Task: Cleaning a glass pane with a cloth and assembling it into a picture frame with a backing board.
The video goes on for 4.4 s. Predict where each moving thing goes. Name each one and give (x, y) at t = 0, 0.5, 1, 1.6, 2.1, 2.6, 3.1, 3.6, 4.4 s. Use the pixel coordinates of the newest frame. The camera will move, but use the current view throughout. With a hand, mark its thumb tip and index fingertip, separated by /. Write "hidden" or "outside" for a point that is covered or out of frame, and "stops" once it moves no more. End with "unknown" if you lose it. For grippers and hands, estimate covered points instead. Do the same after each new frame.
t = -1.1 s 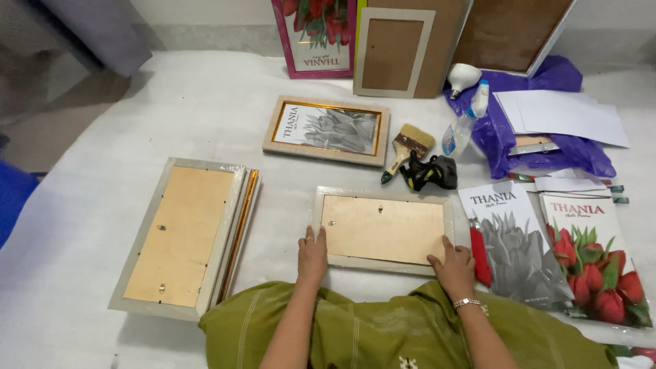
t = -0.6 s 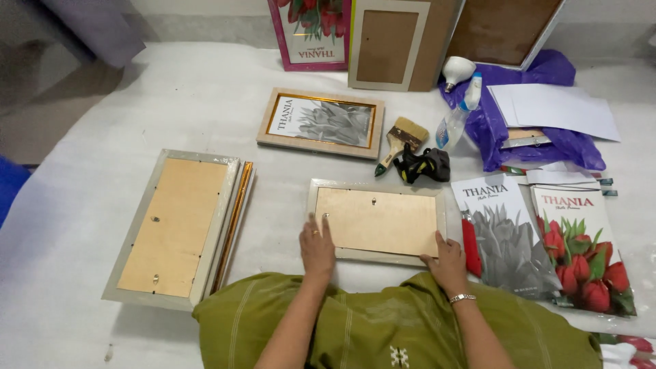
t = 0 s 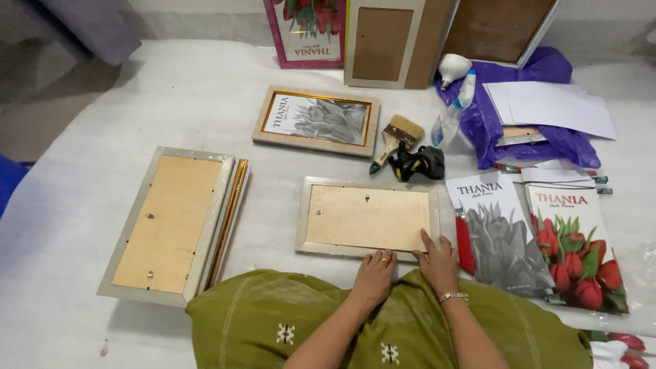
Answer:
left hand: (390, 275)/(392, 251) (390, 270)/(397, 255) (389, 263)/(395, 246) (383, 275)/(396, 253) (388, 277)/(394, 255) (371, 238)/(379, 204) (377, 240)/(376, 208) (320, 235)/(313, 214) (316, 240)/(302, 228)
right hand: (414, 251)/(423, 231) (412, 251)/(424, 229) (410, 243)/(423, 222) (416, 248)/(427, 232) (420, 247)/(426, 224) (423, 251)/(431, 226) (420, 251)/(434, 225) (389, 243)/(397, 216) (404, 253)/(409, 230)

